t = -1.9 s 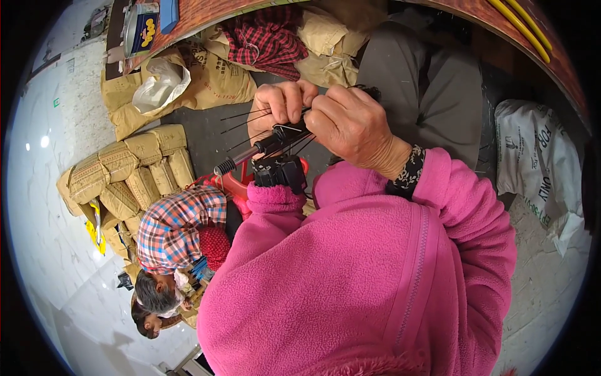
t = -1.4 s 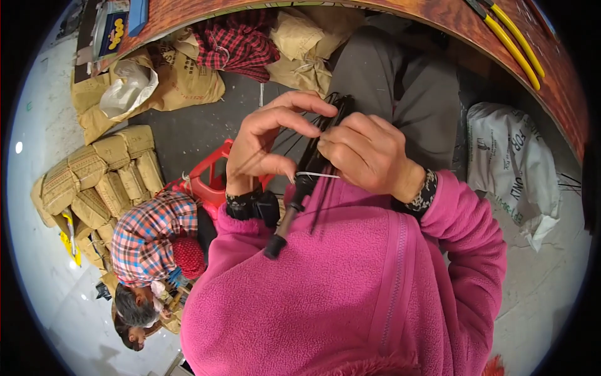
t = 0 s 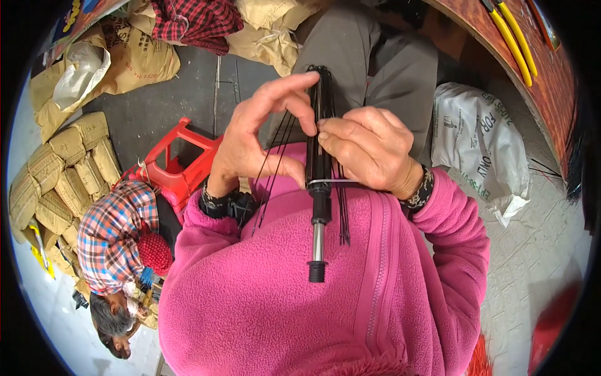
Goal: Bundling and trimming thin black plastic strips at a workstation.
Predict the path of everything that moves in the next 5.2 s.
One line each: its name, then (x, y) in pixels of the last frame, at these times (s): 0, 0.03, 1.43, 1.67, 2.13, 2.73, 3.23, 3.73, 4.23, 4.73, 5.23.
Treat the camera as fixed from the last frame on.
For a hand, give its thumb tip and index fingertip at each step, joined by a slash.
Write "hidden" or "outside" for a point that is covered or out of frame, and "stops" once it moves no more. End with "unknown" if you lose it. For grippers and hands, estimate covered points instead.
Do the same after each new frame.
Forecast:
black umbrella shaft with wired ribs: (319, 164) (320, 166) (365, 105) (370, 85) (373, 55) (391, 49) (372, 40) (362, 42) (359, 48) (361, 58) (359, 57)
left hand: (306, 196)/(314, 79) (307, 195)/(314, 78) (358, 131)/(378, 98) (360, 107)/(381, 79) (368, 80)/(371, 47) (382, 72)/(387, 38) (366, 62)/(369, 21) (354, 60)/(363, 8) (344, 63)/(361, 27) (348, 68)/(362, 37) (341, 66)/(357, 39)
right hand: (330, 144)/(330, 141) (330, 143)/(330, 140) (363, 109)/(364, 88) (359, 98)/(363, 73) (360, 77)/(356, 58) (372, 74)/(364, 52) (359, 64)/(349, 40) (356, 68)/(351, 44) (354, 72)/(350, 53) (355, 78)/(351, 63) (354, 81)/(348, 67)

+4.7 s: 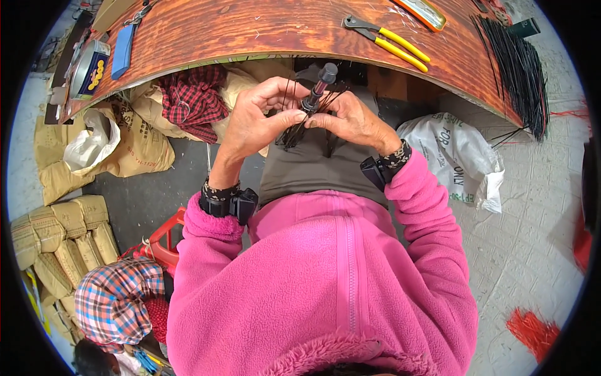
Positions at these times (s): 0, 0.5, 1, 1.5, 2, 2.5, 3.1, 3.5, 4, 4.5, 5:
black umbrella shaft with wired ribs: (307, 107) (306, 107) (306, 112) (301, 116) (296, 115) (291, 112) (290, 96) (288, 104) (294, 100) (294, 100) (283, 94)
left hand: (300, 114)/(303, 93) (295, 113)/(300, 95) (296, 117)/(305, 97) (298, 128)/(304, 103) (294, 126)/(294, 106) (292, 123)/(289, 107) (295, 100)/(284, 83) (268, 117)/(279, 65) (284, 101)/(295, 72) (297, 108)/(303, 84) (289, 96)/(287, 74)
right hand: (308, 122)/(304, 115) (308, 125)/(303, 118) (307, 129)/(304, 119) (304, 131)/(301, 120) (299, 132)/(295, 121) (295, 131)/(294, 120) (289, 114)/(287, 102) (293, 121)/(277, 112) (297, 119)/(282, 112) (299, 120)/(283, 114) (316, 80)/(304, 78)

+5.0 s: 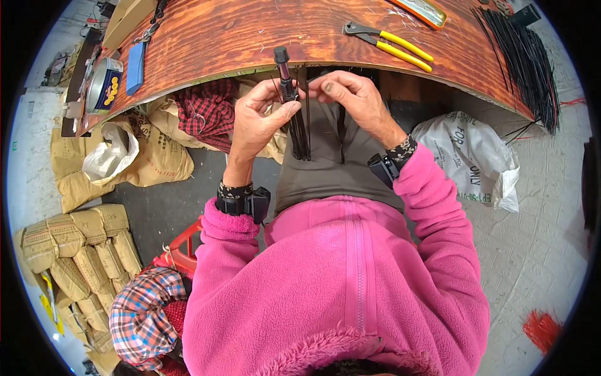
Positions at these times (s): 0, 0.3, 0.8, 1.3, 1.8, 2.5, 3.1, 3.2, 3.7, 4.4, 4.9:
black umbrella shaft with wired ribs: (292, 103) (301, 104) (302, 108) (304, 99) (311, 99) (305, 94) (305, 95) (308, 94) (318, 100) (324, 103) (309, 98)
yellow-handled cutting pliers: (384, 41) (384, 41) (384, 41) (384, 41) (384, 41) (384, 41) (389, 56) (377, 94) (365, 119) (379, 116) (356, 118)
left hand: (298, 106)/(295, 84) (306, 108)/(303, 88) (309, 113)/(306, 94) (309, 106)/(305, 92) (315, 105)/(314, 94) (311, 96)/(311, 86) (311, 96)/(313, 86) (312, 96)/(315, 85) (323, 104)/(323, 90) (328, 108)/(322, 95) (311, 101)/(317, 88)
right hand: (322, 89)/(311, 87) (317, 85)/(308, 80) (319, 79)/(313, 85) (328, 75)/(321, 73) (319, 68)/(313, 66) (373, 55)/(373, 41) (390, 61)/(392, 73) (376, 87)/(374, 104) (367, 123)/(365, 138) (372, 115)/(388, 138) (352, 121)/(365, 142)

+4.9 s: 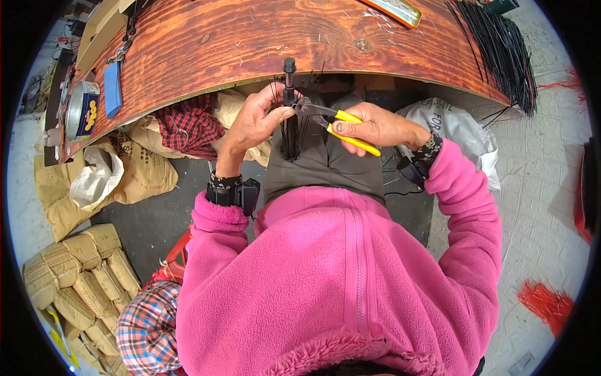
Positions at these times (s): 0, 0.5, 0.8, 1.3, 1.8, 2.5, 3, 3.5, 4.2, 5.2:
black umbrella shaft with wired ribs: (289, 108) (280, 111) (274, 112) (267, 116) (265, 114) (270, 117) (272, 118) (279, 116) (283, 109) (275, 106)
yellow-handled cutting pliers: (336, 124) (321, 130) (315, 133) (298, 135) (296, 125) (300, 123) (302, 122) (315, 126) (320, 136) (338, 144)
left hand: (292, 111)/(296, 97) (280, 114)/(287, 99) (271, 115)/(280, 99) (267, 103)/(270, 105) (266, 99)/(272, 104) (268, 105)/(272, 109) (265, 117)/(277, 104) (278, 124)/(286, 105) (283, 116)/(292, 99) (278, 104)/(289, 93)
right hand: (334, 128)/(347, 145) (319, 133)/(327, 148) (312, 138)/(325, 153) (294, 138)/(308, 151) (287, 132)/(300, 144) (290, 132)/(301, 132) (293, 131)/(308, 133) (308, 131)/(323, 138) (316, 132)/(328, 153) (334, 142)/(339, 155)

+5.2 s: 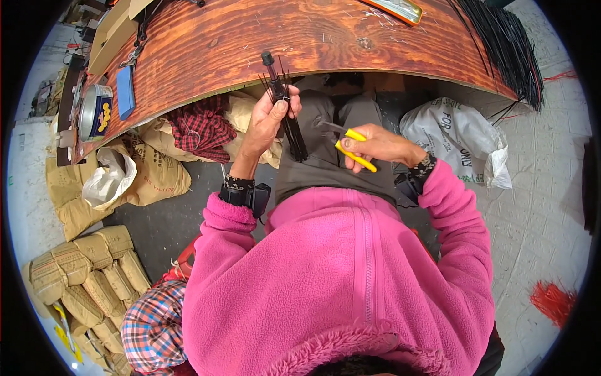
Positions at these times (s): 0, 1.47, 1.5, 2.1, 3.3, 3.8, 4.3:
black umbrella shaft with wired ribs: (283, 105) (295, 106) (295, 106) (297, 109) (304, 103) (304, 107) (296, 107)
yellow-handled cutting pliers: (346, 141) (383, 44) (383, 44) (383, 44) (383, 44) (381, 43) (348, 121)
left hand: (285, 103)/(296, 92) (299, 104)/(302, 95) (299, 104)/(302, 95) (303, 110)/(306, 99) (308, 105)/(311, 101) (311, 110)/(314, 108) (302, 106)/(310, 97)
right hand: (341, 139)/(347, 153) (313, 117)/(316, 107) (312, 116)/(316, 107) (312, 106)/(320, 107) (323, 106)/(322, 104) (388, 55)/(393, 41) (352, 128)/(358, 134)

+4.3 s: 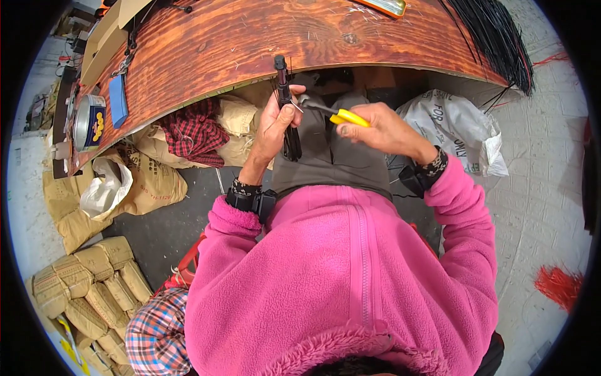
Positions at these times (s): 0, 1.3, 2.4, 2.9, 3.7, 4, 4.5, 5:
yellow-handled cutting pliers: (338, 116) (313, 117) (334, 133) (333, 131) (335, 131) (335, 131) (336, 134) (332, 137)
left hand: (292, 104)/(300, 95) (283, 100)/(295, 94) (287, 113)/(301, 101) (288, 110)/(302, 98) (289, 111)/(303, 101) (292, 114)/(307, 104) stops
right hand: (342, 122)/(348, 128) (311, 128)/(318, 124) (347, 150)/(346, 155) (348, 146)/(348, 145) (348, 151)/(344, 167) (348, 164)/(339, 156) (350, 152)/(331, 142) (333, 142)/(332, 162)

